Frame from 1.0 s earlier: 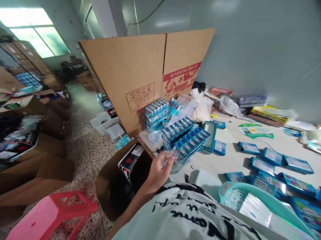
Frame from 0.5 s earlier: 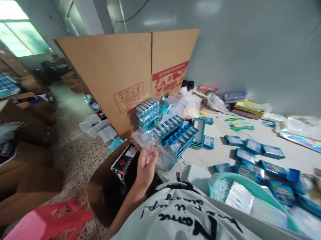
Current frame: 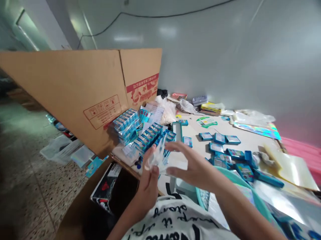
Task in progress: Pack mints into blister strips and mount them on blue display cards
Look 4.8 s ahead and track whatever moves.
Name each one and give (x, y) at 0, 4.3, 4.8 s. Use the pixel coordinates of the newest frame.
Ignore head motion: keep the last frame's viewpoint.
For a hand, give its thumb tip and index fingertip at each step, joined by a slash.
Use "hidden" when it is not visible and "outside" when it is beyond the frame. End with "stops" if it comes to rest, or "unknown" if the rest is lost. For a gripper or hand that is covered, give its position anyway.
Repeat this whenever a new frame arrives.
clear plastic bag: (160, 155) outside outside
left hand: (155, 167)/(153, 152) outside outside
right hand: (169, 170)/(166, 146) outside outside

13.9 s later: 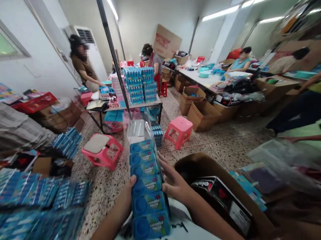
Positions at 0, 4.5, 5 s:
clear plastic bag: (145, 173) (19, 96) (23, 104)
blue display pack of mint boxes: (147, 188) (18, 97) (22, 104)
left hand: (142, 175)/(150, 171) outside/(20, 105) unknown

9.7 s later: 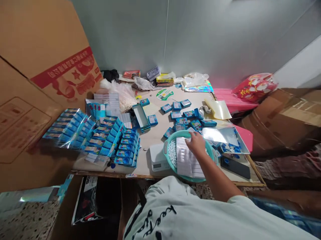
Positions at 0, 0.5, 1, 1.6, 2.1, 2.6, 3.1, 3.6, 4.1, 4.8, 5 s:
holographic sticker sheet: (189, 159) (193, 155) (114, 204) outside outside outside outside (136, 168) (184, 153) (185, 147) (185, 147)
small holographic sticker: hidden hidden hidden hidden hidden hidden hidden (117, 214) (105, 175) (113, 166) (115, 163)
right hand: (187, 139)/(190, 133) (199, 150)/(199, 149) (136, 173)/(127, 172) (89, 238)/(80, 224) (108, 210)/(114, 215) (96, 236)/(105, 239) (92, 236)/outside (143, 150)/(143, 152) (183, 142)/(183, 139) (117, 161)/(122, 162) (121, 158)/(120, 161)

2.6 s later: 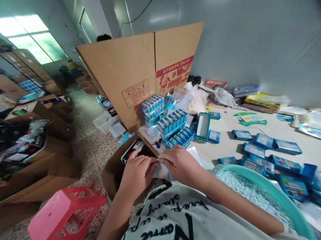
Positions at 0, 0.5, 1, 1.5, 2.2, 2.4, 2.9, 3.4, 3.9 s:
holographic sticker sheet: (165, 171) (167, 174) (197, 148) (246, 188) (254, 181) stops
small holographic sticker: hidden hidden (168, 164) (167, 140) (172, 139) (174, 138) (175, 134) (177, 143) (176, 145)
left hand: (155, 163)/(156, 163) (153, 168)/(160, 161) (167, 172)/(169, 173) (172, 141)/(165, 137) (173, 139)/(171, 133) (172, 138)/(172, 129) (178, 134)/(176, 138) (178, 138)/(177, 140) (175, 142)/(174, 138)
right hand: (160, 160)/(161, 167) (160, 157)/(161, 166) (208, 142)/(203, 145) (252, 176)/(253, 173) (179, 137)/(179, 141) (180, 138)/(178, 139) (185, 134)/(195, 126) (181, 144)/(182, 141) (180, 150)/(182, 149)

